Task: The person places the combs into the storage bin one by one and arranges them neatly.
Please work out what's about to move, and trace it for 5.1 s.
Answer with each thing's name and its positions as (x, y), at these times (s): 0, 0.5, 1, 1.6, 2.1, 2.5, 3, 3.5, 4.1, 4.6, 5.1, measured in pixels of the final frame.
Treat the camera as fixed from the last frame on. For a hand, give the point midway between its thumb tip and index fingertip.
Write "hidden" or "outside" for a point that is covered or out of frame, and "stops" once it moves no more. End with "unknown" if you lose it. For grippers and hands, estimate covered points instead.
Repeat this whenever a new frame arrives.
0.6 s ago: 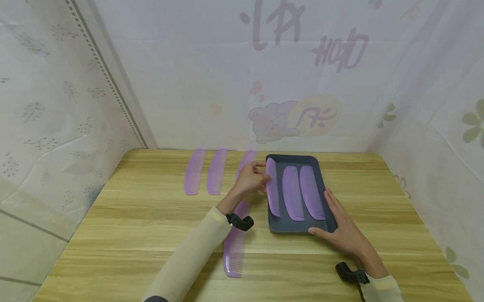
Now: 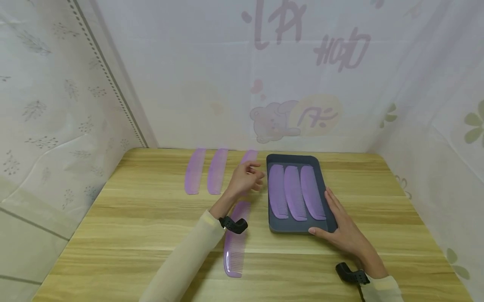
purple comb: (235, 240) (235, 240) (235, 240) (235, 240) (235, 240) (236, 239) (234, 240) (232, 237) (241, 233) (246, 223) (251, 213)
left hand: (257, 169) (249, 171) (242, 183) (234, 203) (235, 215) (235, 220) (233, 220) (230, 215) (231, 212) (234, 204) (237, 195)

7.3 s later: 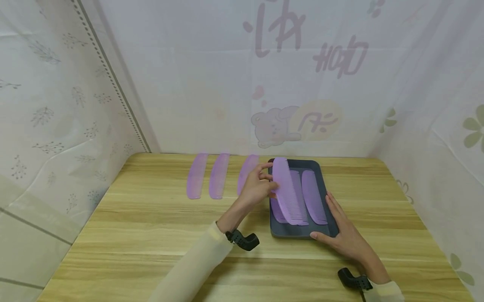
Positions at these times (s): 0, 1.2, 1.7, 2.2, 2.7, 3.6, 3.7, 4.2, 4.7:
purple comb: (287, 192) (308, 193) (313, 195) stops
left hand: (271, 175) (294, 178) (300, 180) (303, 181) (303, 176) (295, 172) (292, 171) (276, 164) (253, 154)

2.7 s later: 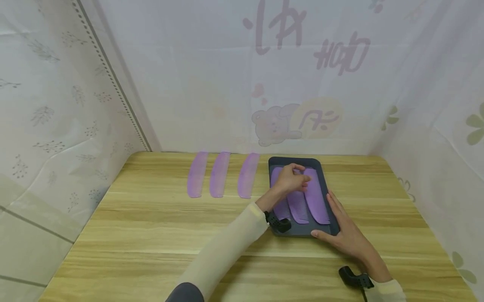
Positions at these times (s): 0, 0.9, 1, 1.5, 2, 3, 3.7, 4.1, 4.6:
left hand: (303, 174) (296, 170) (292, 169) (277, 163) (253, 152) (212, 144) (198, 153) (190, 159) (184, 169)

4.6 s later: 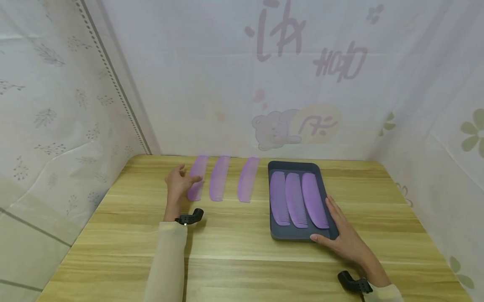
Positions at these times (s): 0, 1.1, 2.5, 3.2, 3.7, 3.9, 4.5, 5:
purple comb: (197, 178) (195, 181) (211, 172) (229, 174) (240, 175) (244, 176) (262, 189) (273, 197)
left hand: (184, 172) (183, 177) (197, 168) (216, 172) (229, 172) (233, 174) (251, 185) (262, 194)

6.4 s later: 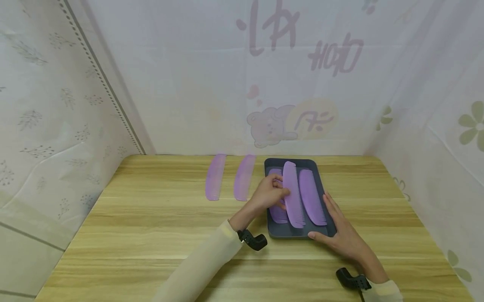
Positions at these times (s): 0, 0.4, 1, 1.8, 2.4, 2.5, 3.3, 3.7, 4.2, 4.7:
left hand: (284, 188) (286, 189) (282, 181) (261, 163) (239, 152) (237, 151) (212, 153) (204, 160) (206, 170) (207, 175)

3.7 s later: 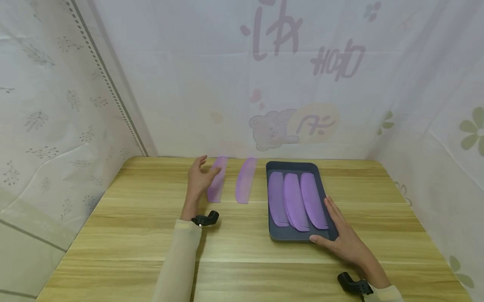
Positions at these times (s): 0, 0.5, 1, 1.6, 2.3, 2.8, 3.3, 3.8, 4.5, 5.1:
purple comb: (217, 180) (217, 180) (217, 180) (216, 182) (221, 180) (231, 175) (241, 172) (255, 181) (269, 194) (277, 200)
left hand: (206, 162) (208, 172) (209, 177) (204, 177) (208, 175) (218, 170) (228, 168) (243, 177) (257, 187) (259, 185)

